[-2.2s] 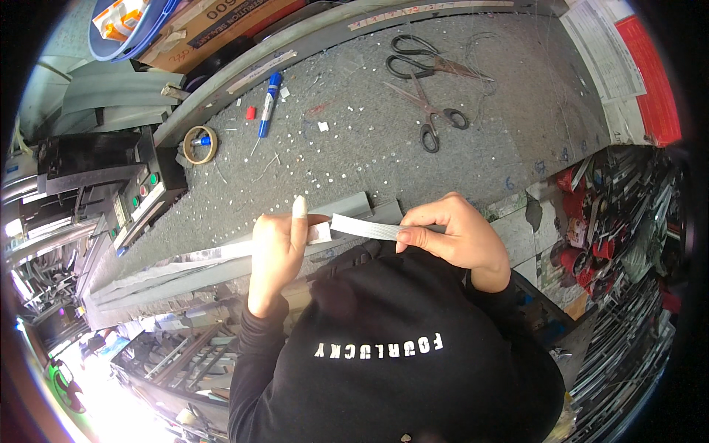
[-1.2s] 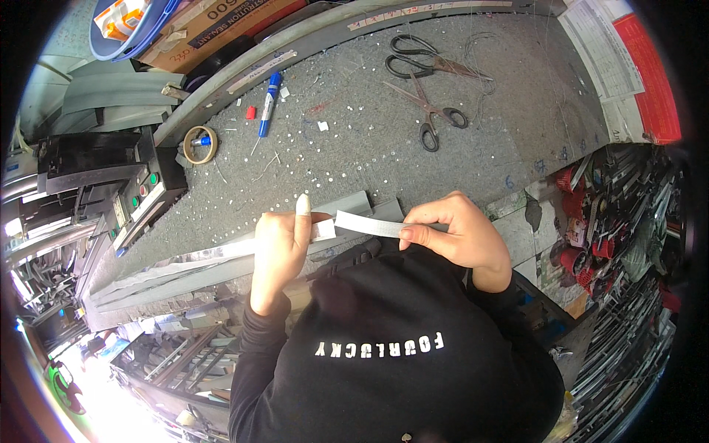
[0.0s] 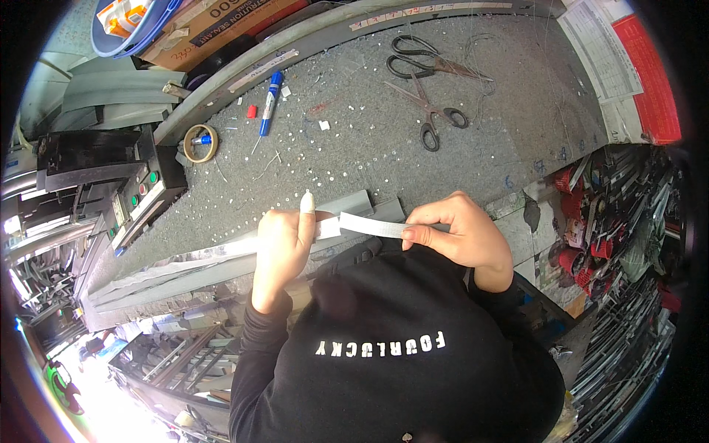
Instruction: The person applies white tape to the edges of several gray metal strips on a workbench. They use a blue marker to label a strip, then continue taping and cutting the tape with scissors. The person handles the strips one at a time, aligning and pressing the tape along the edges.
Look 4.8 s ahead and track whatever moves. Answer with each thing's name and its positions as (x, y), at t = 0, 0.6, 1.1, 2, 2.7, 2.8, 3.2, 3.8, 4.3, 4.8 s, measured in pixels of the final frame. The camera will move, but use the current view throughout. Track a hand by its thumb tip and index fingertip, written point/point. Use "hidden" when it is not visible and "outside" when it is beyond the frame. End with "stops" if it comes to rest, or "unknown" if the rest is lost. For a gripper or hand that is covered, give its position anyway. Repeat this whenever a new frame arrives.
long gray strip with shiny underside: (203, 256) (209, 260) (209, 253) (194, 246) (193, 236) (194, 236) stops
thin flexible translucent white strip: (373, 226) (367, 230) (350, 216) (384, 169) (373, 150) (351, 152) (346, 152) (361, 147) stops
left hand: (309, 198)/(325, 218) (330, 211)/(335, 228) (342, 202)/(332, 212) (349, 163)/(337, 185) (339, 181)/(331, 155) stops
right hand: (405, 235)/(408, 241) (373, 234)/(387, 243) (356, 218)/(371, 222) (391, 171)/(408, 176) (386, 148)/(382, 142) (362, 152)/(356, 148) (363, 155)/(358, 152) (376, 145)/(367, 142) (376, 150)/(366, 146) (381, 145)/(366, 140)

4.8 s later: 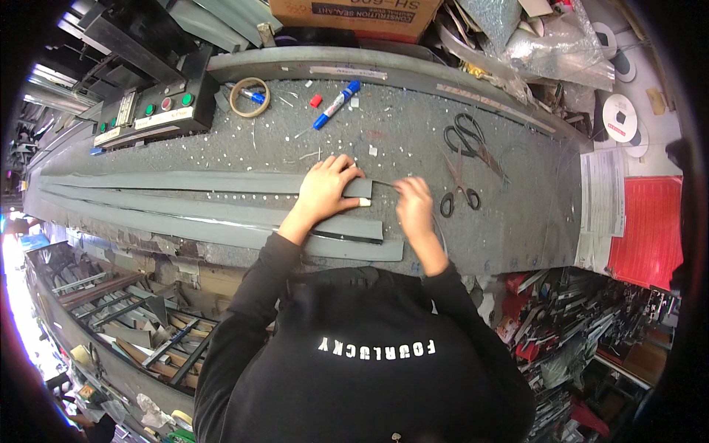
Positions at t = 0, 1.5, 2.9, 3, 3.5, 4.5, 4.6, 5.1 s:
long gray strip with shiny underside: (199, 181) (200, 181) (171, 185) (170, 186) (174, 180) (198, 180) stops
thin flexible translucent white strip: (387, 184) (379, 180) (402, 183) (389, 180) (392, 182) (390, 186) (389, 175) (387, 182)

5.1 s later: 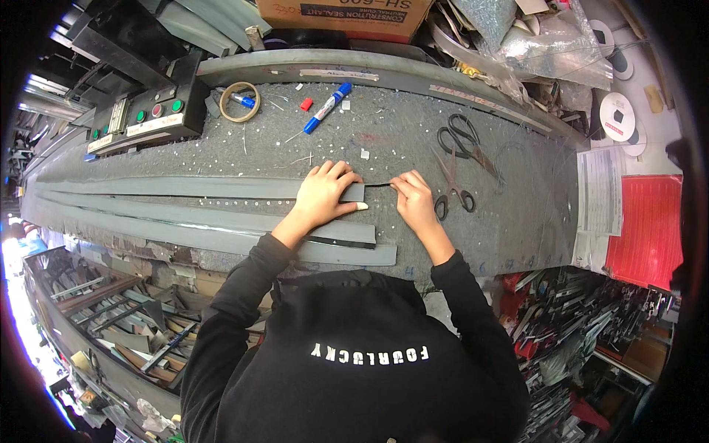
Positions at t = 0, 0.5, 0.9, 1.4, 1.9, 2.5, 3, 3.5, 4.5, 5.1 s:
long gray strip with shiny underside: (193, 186) (195, 185) (196, 186) (198, 186) (197, 185) (191, 187) (190, 189) (171, 216) stops
thin flexible translucent white strip: (380, 185) (381, 189) (380, 184) (373, 189) (379, 183) (368, 183) (386, 194) (398, 242) (393, 259) (388, 263)
left hand: (358, 206)/(358, 182) (357, 205)/(355, 181) (358, 206)/(356, 178) (357, 206)/(359, 181) (358, 206)/(352, 182) (360, 205)/(353, 180) (362, 210)/(355, 183) (362, 248)/(364, 234) (364, 264)/(366, 251) (373, 260)/(370, 252)
right hand: (398, 187)/(394, 183) (399, 195)/(395, 188) (400, 189)/(393, 181) (389, 192)/(380, 184) (391, 188)/(387, 182) (379, 185)/(373, 182) (396, 203)/(400, 199) (406, 243)/(411, 256) (395, 256)/(397, 269) (392, 260)/(395, 273)

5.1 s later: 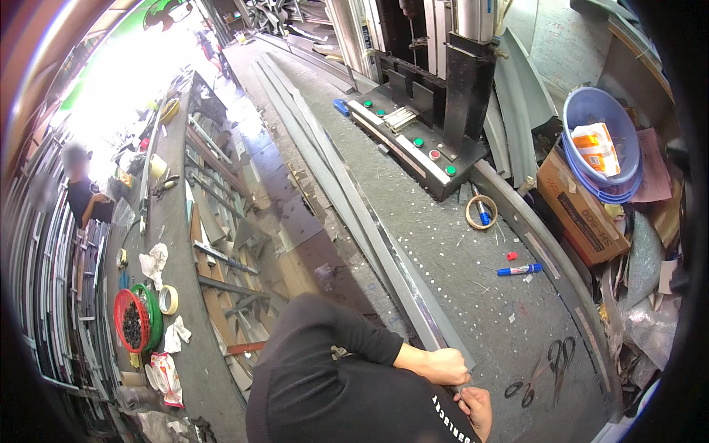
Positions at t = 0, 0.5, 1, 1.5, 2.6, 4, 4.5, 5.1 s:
long gray strip with shiny underside: (366, 219) (365, 220) (381, 196) (415, 229) (416, 232) (380, 201) (382, 195) (383, 195)
thin flexible translucent white strip: (459, 391) (458, 390) (504, 362) (495, 352) (496, 341) stops
left hand: (449, 382)/(454, 375) (442, 383)/(453, 377) (482, 349)/(496, 337) (478, 346)/(492, 332) (478, 346)/(492, 331) (481, 351)/(494, 330) stops
right hand: (463, 391)/(455, 400) (462, 386)/(455, 398) (496, 370)/(507, 363) (496, 365)/(499, 362) (498, 349)/(500, 342) (499, 346)/(500, 346) stops

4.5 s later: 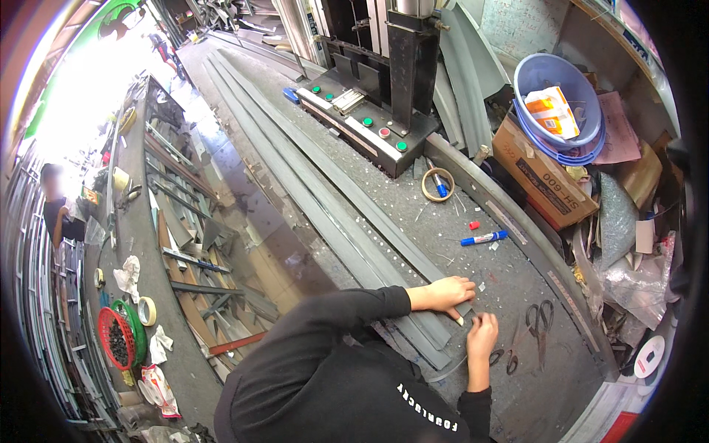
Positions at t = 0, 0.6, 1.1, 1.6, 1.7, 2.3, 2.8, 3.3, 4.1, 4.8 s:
thin flexible translucent white strip: (473, 313) (474, 311) (472, 310) (472, 311) (473, 311) (469, 330) (465, 348) (464, 352) (477, 361) (456, 379)
small black-handled scissors: (511, 349) (511, 349) (511, 349) (511, 349) (511, 349) (511, 349) (510, 348) (502, 360) (459, 327) (444, 342)
left hand: (455, 322)/(466, 300) (456, 323)/(466, 300) (456, 322)/(467, 299) (457, 319)/(468, 297) (456, 320)/(468, 297) (456, 321)/(465, 297) (453, 314)/(463, 293) (468, 309)/(452, 303) (485, 297)/(451, 298) (478, 369)/(477, 345)
right hand: (475, 317)/(477, 316) (478, 317)/(479, 317) (473, 313)/(474, 312) (475, 306)/(477, 306) (474, 309)/(477, 308) (474, 313)/(476, 311) (501, 347)/(517, 357) (483, 371)/(489, 372) (437, 318)/(424, 338) (431, 325)/(426, 339)

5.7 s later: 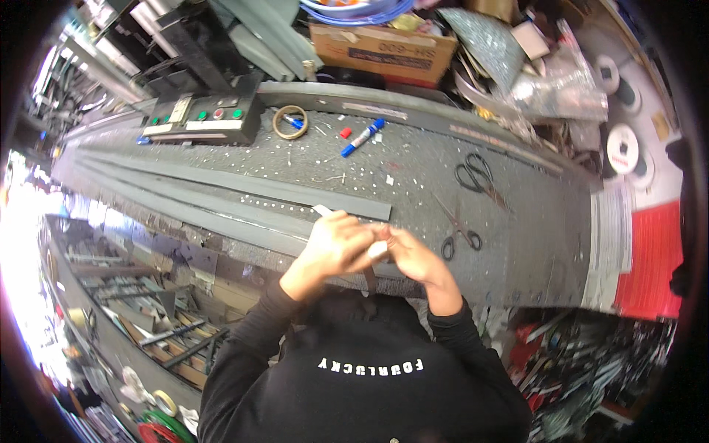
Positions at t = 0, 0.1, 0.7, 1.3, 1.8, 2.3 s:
thin flexible translucent white strip: (360, 260) (369, 269) (379, 174) (406, 237) hidden hidden
left hand: (379, 246)/(364, 244) (373, 240)/(364, 233) (195, 303)/(194, 290) (139, 274)/(144, 264) (153, 242)/(155, 246) (122, 236)/(127, 241)
right hand: (385, 229)/(362, 245) (377, 218)/(347, 256) (333, 72)/(337, 75) (348, 72)/(347, 71) (167, 160)/(172, 156) (90, 211)/(93, 208)

